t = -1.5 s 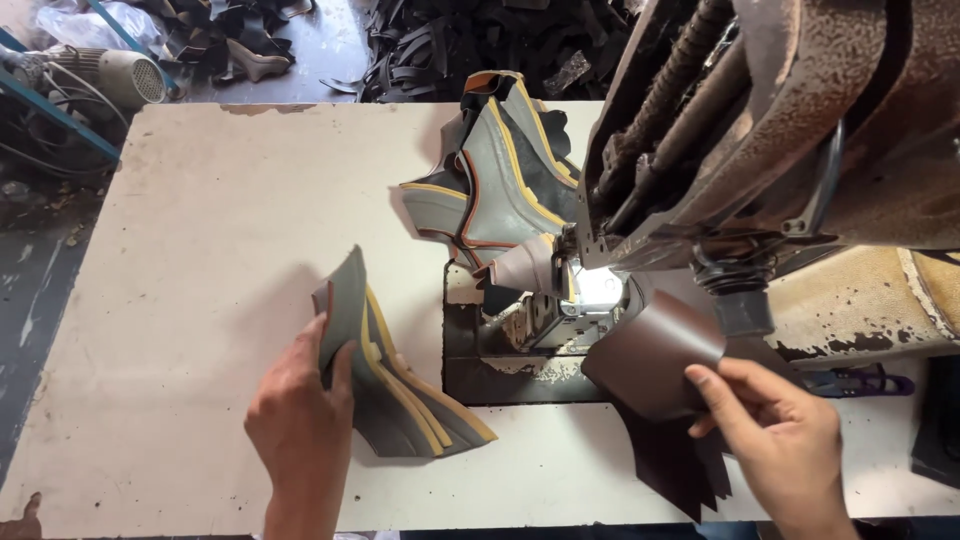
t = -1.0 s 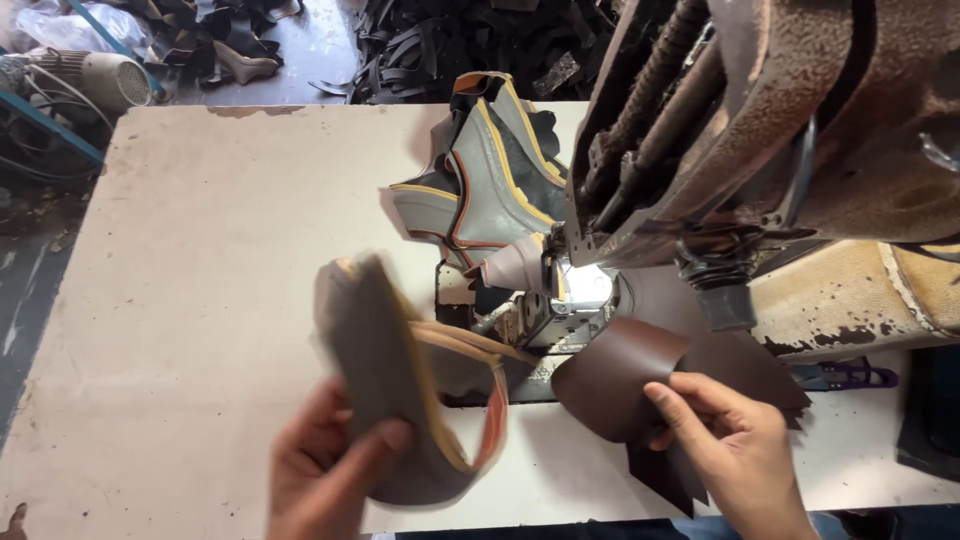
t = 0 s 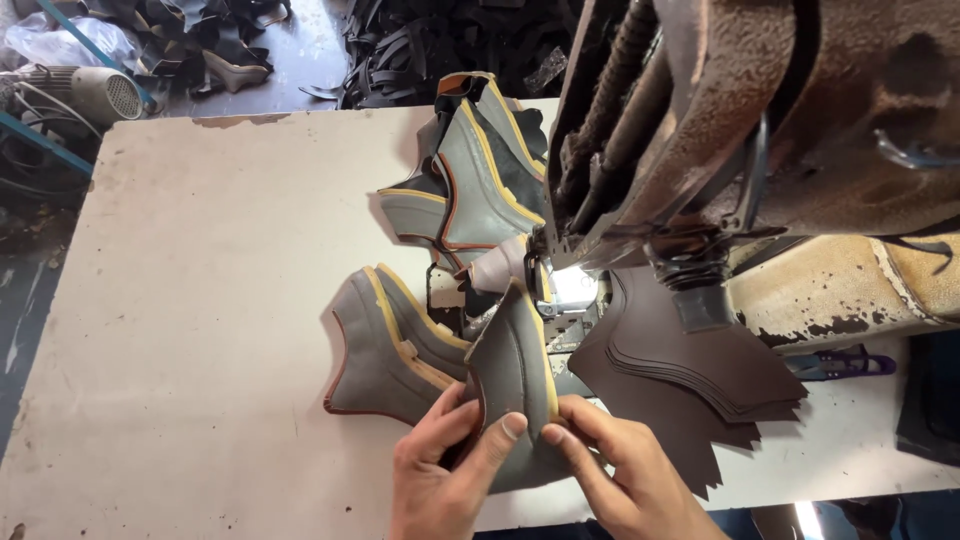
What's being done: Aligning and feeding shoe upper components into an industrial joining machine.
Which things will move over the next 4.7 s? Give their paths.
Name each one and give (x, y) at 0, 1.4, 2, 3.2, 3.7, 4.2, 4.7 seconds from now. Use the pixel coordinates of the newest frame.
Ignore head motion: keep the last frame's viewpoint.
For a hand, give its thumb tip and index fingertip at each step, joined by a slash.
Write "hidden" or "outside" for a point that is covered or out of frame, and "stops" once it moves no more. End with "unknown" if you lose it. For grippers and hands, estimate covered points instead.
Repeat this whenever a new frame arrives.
grey shoe upper with yellow edge: (513, 397) (517, 341) (504, 265) (462, 210) stops
grey shoe upper with yellow edge: (375, 360) (375, 360) (375, 360) (375, 360) (376, 393) (414, 433) (500, 465)
dark brown leather piece: (698, 353) (698, 353) (698, 353) (690, 341) (630, 361) (569, 382) (491, 336)
left hand: (506, 418)/(512, 396) (531, 354)/(517, 268) (519, 336)/(496, 275) (348, 374)/(322, 378) (374, 377)/(329, 367) (417, 437)/(420, 398) (467, 389)/(500, 355)
right hand: (555, 438)/(538, 419) (568, 376)/(558, 374) (558, 370)/(543, 362) (728, 322)/(734, 306) (665, 390)/(666, 370) (610, 411)/(608, 395) (556, 477)/(551, 468)

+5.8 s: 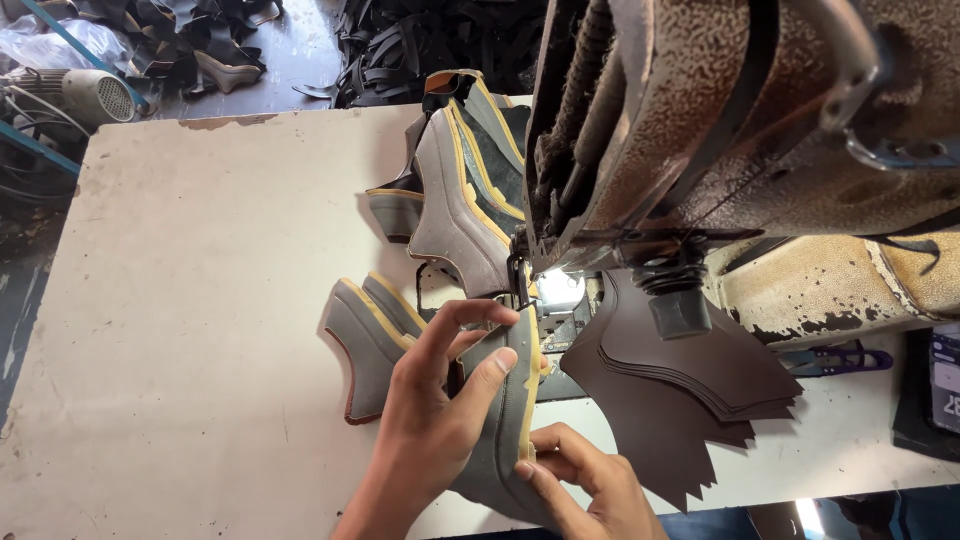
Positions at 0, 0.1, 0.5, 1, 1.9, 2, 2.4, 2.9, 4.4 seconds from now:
grey shoe upper with yellow edge: (498, 413) (500, 409) (495, 393) (499, 317) (485, 266) (482, 260) (480, 249) stops
grey shoe upper with yellow edge: (365, 348) (365, 348) (365, 348) (365, 348) (365, 348) (365, 348) (381, 355) (354, 409) (485, 466)
dark brown leather piece: (693, 353) (693, 353) (693, 353) (693, 353) (693, 353) (693, 353) (678, 341) (592, 384) hidden
left hand: (503, 357)/(507, 308) (505, 347)/(512, 310) (496, 298)/(493, 281) (508, 319)/(497, 261) (506, 293)/(497, 269) (499, 279)/(492, 260) (403, 346)/(326, 318) (355, 434)/(278, 360) (490, 463)/(509, 458)
right hand: (529, 472)/(518, 444) (528, 468)/(525, 463) (543, 426)/(539, 430) (572, 372)/(566, 356) (565, 342)/(542, 342) (612, 314)/(591, 313) (697, 312)/(715, 300) (644, 390)/(642, 375) (544, 483)/(522, 486)

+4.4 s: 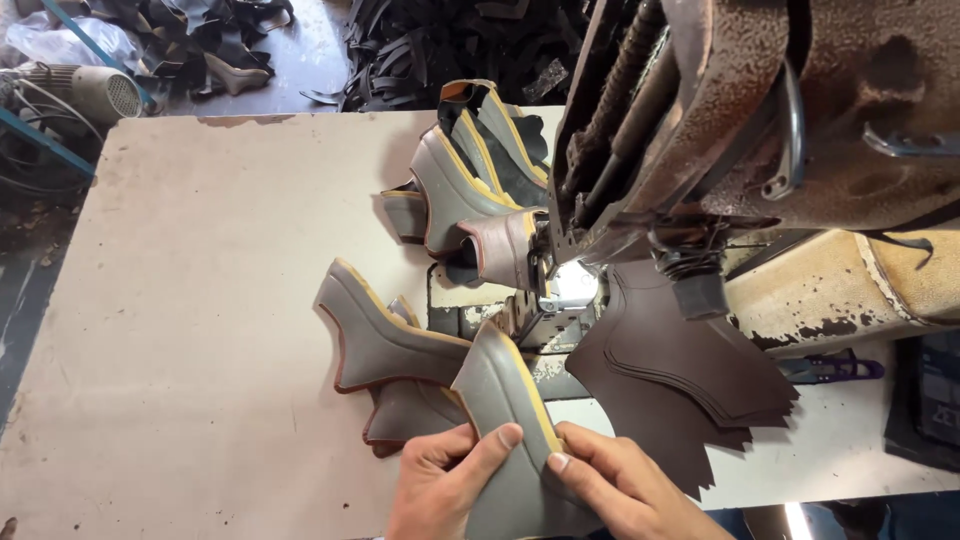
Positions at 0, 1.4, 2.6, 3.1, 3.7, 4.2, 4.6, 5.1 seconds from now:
grey shoe upper with yellow edge: (507, 435) (537, 368) (544, 248) (531, 200) stops
grey shoe upper with yellow edge: (382, 337) (382, 337) (382, 337) (382, 337) (382, 337) (430, 361) (496, 421) (528, 383)
dark brown leather piece: (698, 353) (698, 353) (698, 353) (698, 353) (681, 341) (564, 361) (483, 328) hidden
left hand: (509, 436)/(525, 434) (533, 331)/(539, 295) (537, 284)/(499, 224) (538, 291)/(528, 270) (444, 304)/(419, 292) (378, 382)/(386, 372) (471, 383)/(499, 354) (528, 346)/(535, 297)
right hand: (561, 455)/(538, 460) (548, 448)/(539, 427) (583, 353)/(575, 342) (576, 335)/(556, 327) (708, 299)/(722, 291) (613, 367)/(600, 364) (552, 444)/(554, 440) (547, 457)/(536, 431)

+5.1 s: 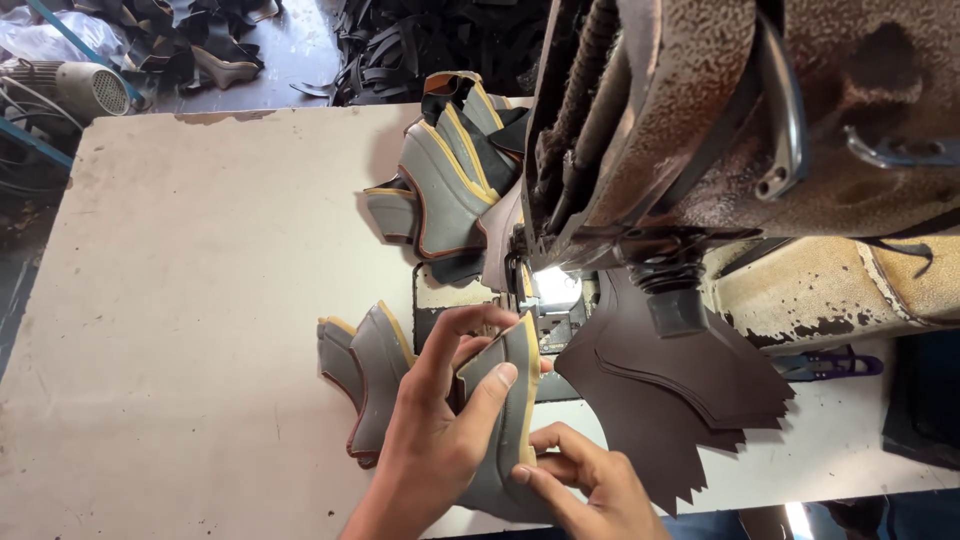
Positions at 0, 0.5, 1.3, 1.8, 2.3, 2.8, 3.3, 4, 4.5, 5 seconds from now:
grey shoe upper with yellow edge: (498, 413) (487, 388) (499, 271) (463, 197) stops
grey shoe upper with yellow edge: (379, 375) (379, 375) (379, 375) (379, 375) (379, 375) (380, 390) (478, 429) (494, 414) (494, 386) (495, 296)
dark brown leather piece: (690, 357) (690, 357) (690, 357) (690, 357) (667, 350) (613, 338) (481, 323) hidden hidden hidden
left hand: (500, 369)/(508, 316) (495, 304)/(490, 281) (493, 293)/(457, 230) (497, 301)/(487, 280) (478, 276)/(458, 223) (382, 414)/(354, 398) (459, 403)/(468, 352) (503, 351)/(503, 314) (501, 309)/(498, 278) (504, 310)/(484, 243)
right hand: (528, 478)/(517, 449) (532, 428)/(535, 432) (549, 371)/(540, 361) (536, 354)/(518, 357) (671, 326)/(699, 317) (666, 347)/(661, 326) (533, 436)/(528, 432) (530, 471)/(521, 464) (541, 427)/(533, 420) (566, 367)/(564, 355)

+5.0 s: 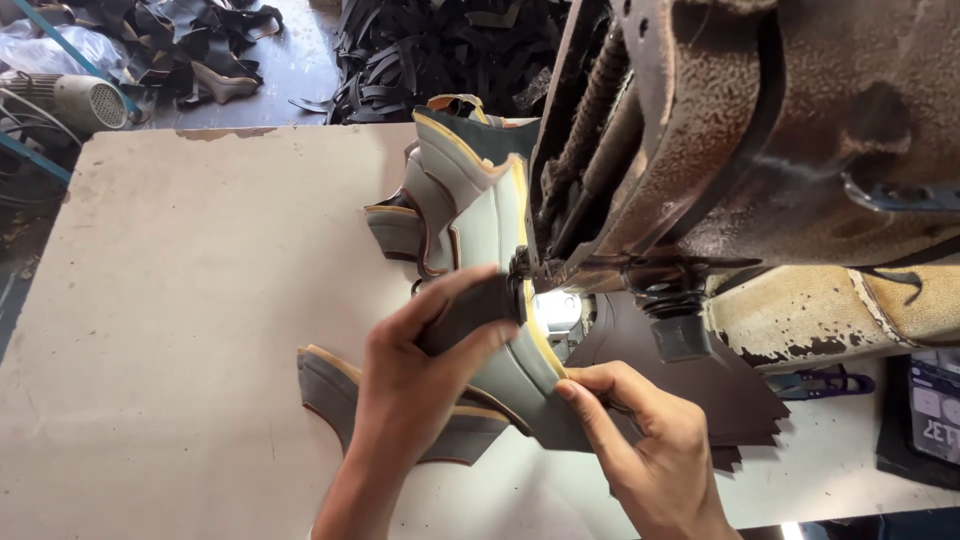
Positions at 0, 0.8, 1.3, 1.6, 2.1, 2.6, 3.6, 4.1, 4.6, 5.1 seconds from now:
grey shoe upper with yellow edge: (499, 322) (491, 296) (496, 287) (496, 287) (496, 287) (496, 287) (496, 287) (496, 287) (496, 287) hidden
grey shoe upper with yellow edge: (333, 390) (333, 390) (333, 390) (376, 437) (399, 467) (472, 462) (526, 474) (511, 433) (501, 387) (489, 310)
dark brown leather piece: (698, 378) (698, 378) (681, 377) (710, 340) (567, 409) (533, 414) hidden hidden hidden hidden
left hand: (509, 337)/(489, 271) (502, 322)/(492, 293) (450, 340)/(423, 322) (363, 425)/(323, 443) (378, 459)/(323, 374) (458, 444)/(460, 421) (502, 404)/(524, 359) (509, 365)/(514, 333) (516, 387)/(503, 306) (503, 333)/(437, 245)
right hand: (570, 394)/(568, 382) (544, 362)/(525, 366) (695, 335)/(710, 324) (736, 334)/(741, 322) (614, 427)/(610, 411) (530, 473)/(521, 468) (558, 511)/(537, 483) (534, 490)/(530, 491) (550, 414)/(542, 416) (559, 396)/(548, 388)

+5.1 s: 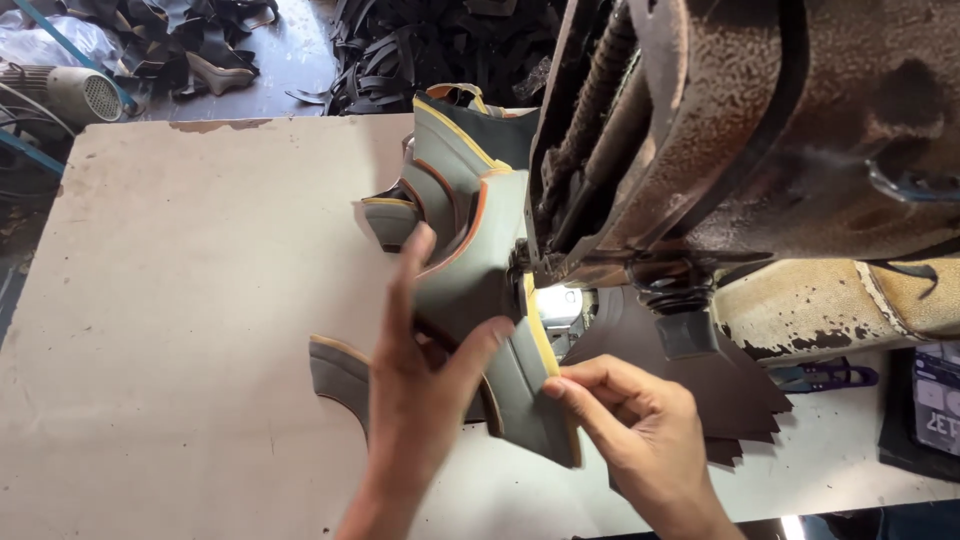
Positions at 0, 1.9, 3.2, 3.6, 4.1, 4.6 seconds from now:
grey shoe upper with yellow edge: (492, 307) (457, 239) (457, 239) (457, 239) (457, 239) hidden
grey shoe upper with yellow edge: (342, 378) hidden (507, 423) (499, 402) (506, 329) (481, 300)
dark brown leather piece: (708, 375) (579, 381) hidden hidden hidden hidden
right hand: (561, 392)/(550, 384) (630, 389)/(620, 376) (549, 478)/(544, 471) (545, 443)/(545, 447) (570, 393)/(562, 385) (542, 392)/(524, 396)

